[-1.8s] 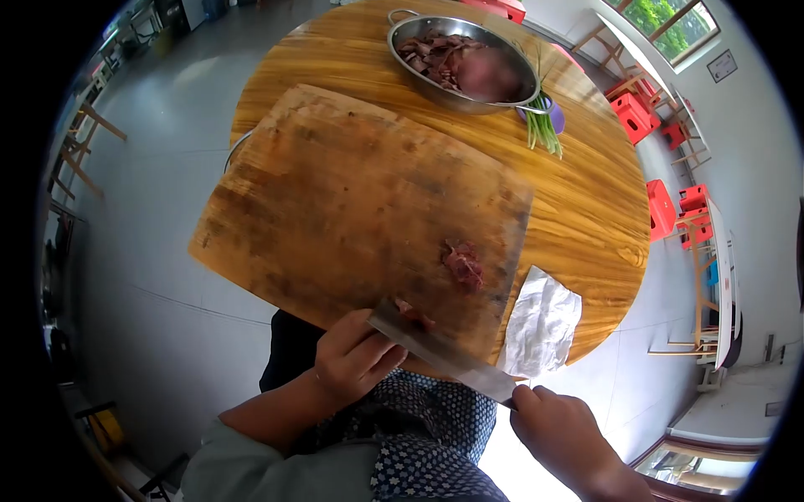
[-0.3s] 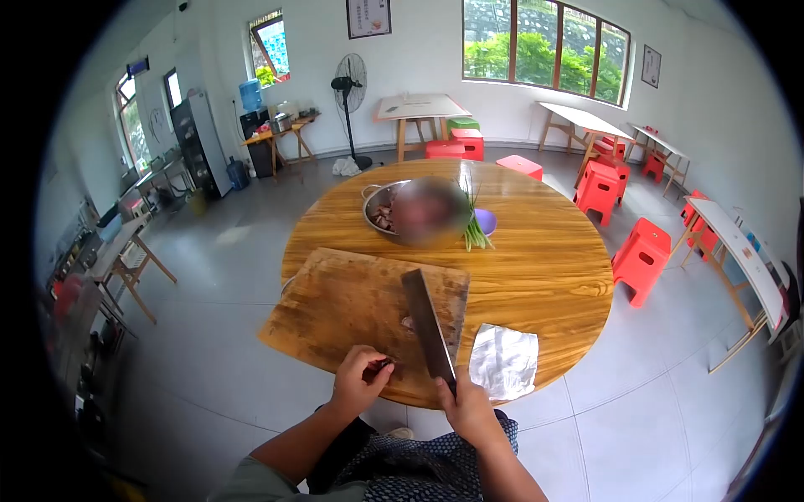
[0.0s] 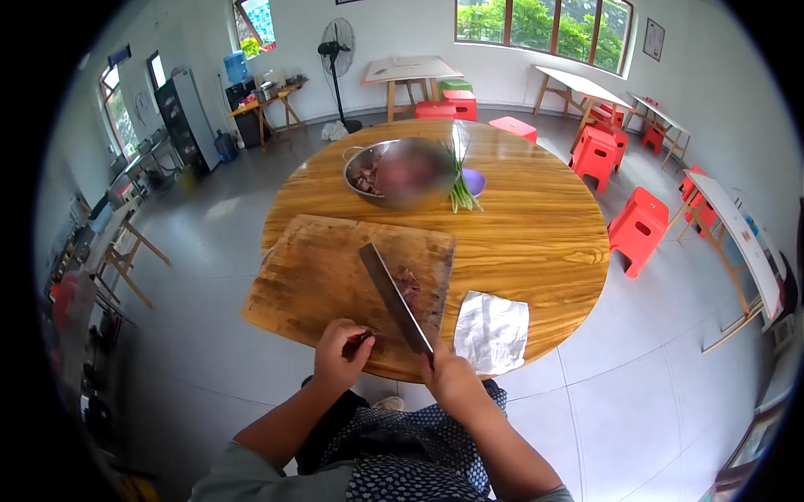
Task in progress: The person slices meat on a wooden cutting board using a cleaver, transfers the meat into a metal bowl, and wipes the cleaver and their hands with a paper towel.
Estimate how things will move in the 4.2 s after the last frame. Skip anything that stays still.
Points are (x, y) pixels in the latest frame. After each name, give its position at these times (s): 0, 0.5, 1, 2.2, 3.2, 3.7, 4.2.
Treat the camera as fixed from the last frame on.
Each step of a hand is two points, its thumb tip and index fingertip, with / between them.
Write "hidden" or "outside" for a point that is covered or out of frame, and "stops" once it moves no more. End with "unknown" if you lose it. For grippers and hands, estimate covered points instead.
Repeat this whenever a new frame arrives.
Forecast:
steel cleaver: (396, 299) (419, 305) (462, 313) (474, 320) (463, 308) stops
small chunk of cured meat: (357, 341) (374, 352) hidden (343, 345) stops
left hand: (371, 340)/(363, 330) (384, 354)/(375, 344) (387, 363)/(382, 353) (355, 348)/(348, 337) (352, 347)/(345, 338) (351, 347)/(345, 333) (353, 348)/(347, 331)
right hand: (425, 355)/(433, 352) (437, 367)/(447, 364) (465, 382)/(472, 381) (451, 388)/(468, 385) (452, 382)/(467, 379) (448, 381)/(461, 381) (455, 381)/(463, 386)

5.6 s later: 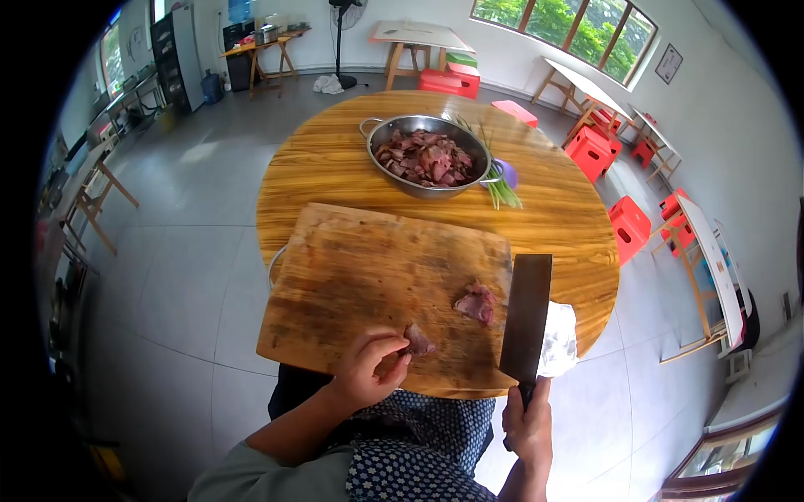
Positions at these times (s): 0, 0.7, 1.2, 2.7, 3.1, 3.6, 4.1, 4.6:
steel cleaver: (526, 319) (528, 319) (526, 302) (435, 360) (421, 351) (420, 357) (409, 347) (408, 340)
right hand: (514, 390)/(525, 382) (513, 391)/(526, 381) (505, 396)/(521, 387) (502, 405)/(510, 397) (493, 392)/(496, 389) (492, 400)/(495, 397) (478, 399)/(486, 389) (476, 385)/(481, 376)

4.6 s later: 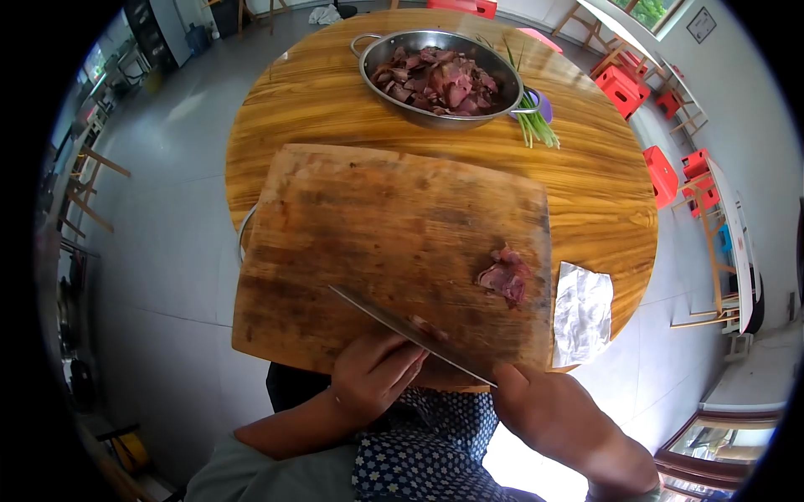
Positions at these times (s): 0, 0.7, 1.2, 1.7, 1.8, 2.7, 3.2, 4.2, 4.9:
steel cleaver: (415, 338) (418, 347) (399, 335) (347, 303) (384, 271) (415, 361) (455, 379) (435, 360) (429, 352)
right hand: (503, 402)/(510, 392) (510, 410)/(515, 398) (497, 397)/(494, 385) (437, 354)/(445, 342) (460, 335)/(467, 319) (496, 432)/(509, 424) (539, 439)/(545, 438) (525, 421)/(527, 418) (518, 410)/(528, 403)

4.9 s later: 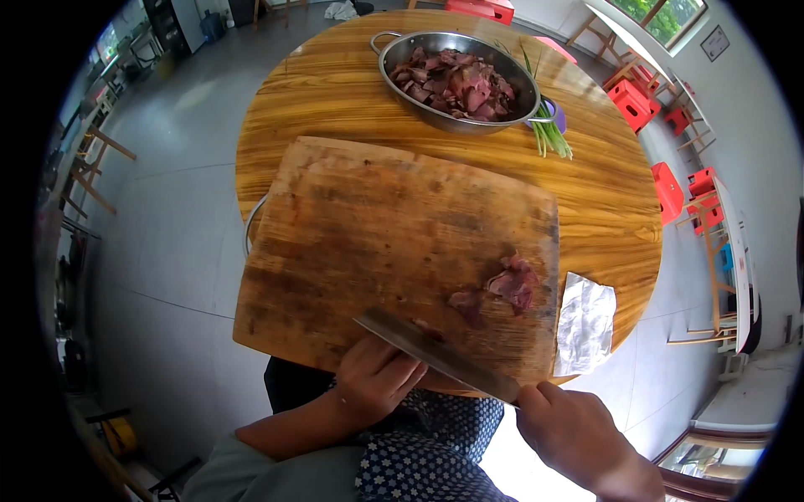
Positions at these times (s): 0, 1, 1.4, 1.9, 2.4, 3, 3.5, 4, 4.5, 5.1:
steel cleaver: (437, 355) (455, 357) (352, 311) (477, 295) (428, 367) (462, 374) (411, 348) (410, 344) (398, 337) (349, 312)
right hand: (523, 417)/(532, 410) (543, 405)/(544, 397) (444, 363)/(450, 347) (532, 390)/(544, 376) (505, 434)/(520, 425) (543, 435)/(547, 432) (500, 418)/(508, 406) (499, 408)/(507, 399) (502, 390)/(500, 378) (462, 367)/(459, 353)

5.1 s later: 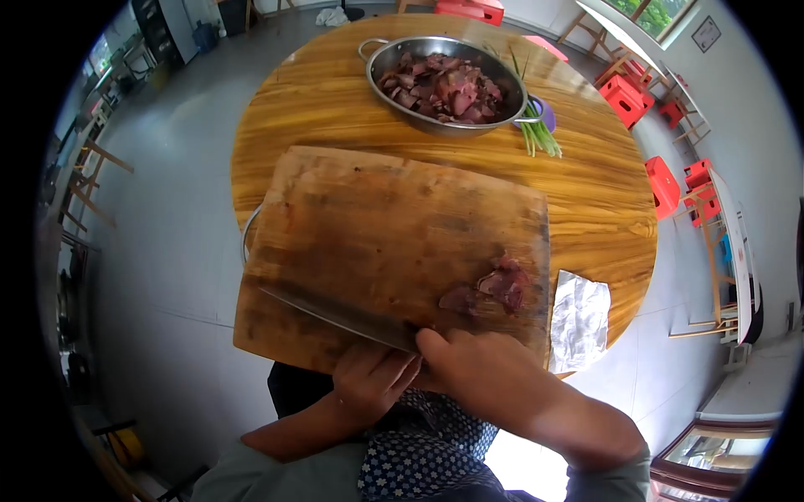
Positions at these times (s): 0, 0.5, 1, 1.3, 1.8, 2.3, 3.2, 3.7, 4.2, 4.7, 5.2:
steel cleaver: (342, 316) (451, 304) (412, 362) (414, 358) (426, 360) (423, 356) (349, 315) (447, 300) (413, 356) (424, 356) (420, 354)
right hand: (453, 367)/(450, 354) (515, 395)/(530, 383) (491, 427)/(504, 417) (491, 423)/(505, 413) (502, 425)/(514, 417) (499, 424)/(507, 415) (445, 366)/(449, 355) (509, 387)/(525, 378) (485, 421)/(497, 410) (503, 418)/(515, 409) (501, 414)/(510, 403)

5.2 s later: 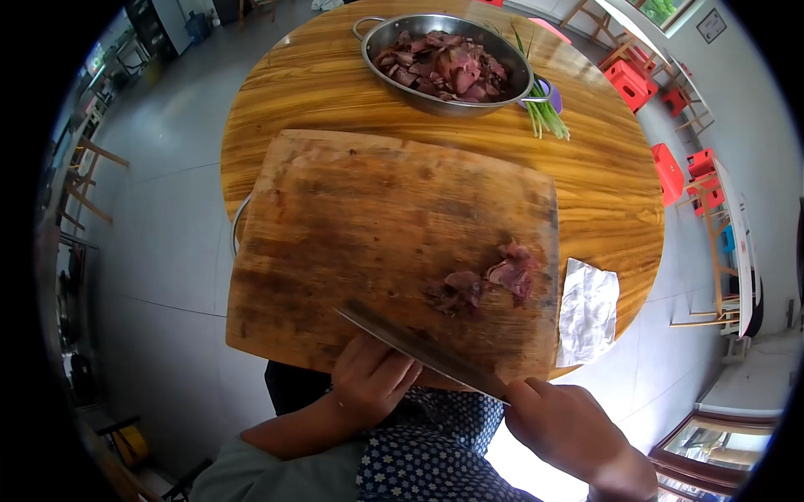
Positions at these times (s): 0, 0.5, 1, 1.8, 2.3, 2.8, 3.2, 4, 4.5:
steel cleaver: (422, 351) (412, 340) (433, 267) (604, 313) (516, 330) (492, 346) (554, 148) (573, 267) (587, 280)
small pile of meat slices: (514, 271) (514, 271) (514, 271) (514, 271) (506, 251) (478, 222) (509, 37) hidden hidden
left hand: (413, 360)/(415, 347) (414, 359)/(416, 345) (411, 353)/(408, 343) (443, 320)/(450, 292) (486, 331)/(456, 252) (509, 310)/(507, 252) (549, 90)/(539, 34) (450, 105)/(445, 98) (461, 61)/(462, 50)
right hand: (509, 415)/(519, 404) (500, 391)/(513, 379) (511, 368)/(526, 357) (594, 383)/(592, 381) (533, 389)/(530, 380) (494, 408)/(495, 405) (559, 245)/(561, 249) (571, 351)/(573, 347) (577, 365)/(584, 369)

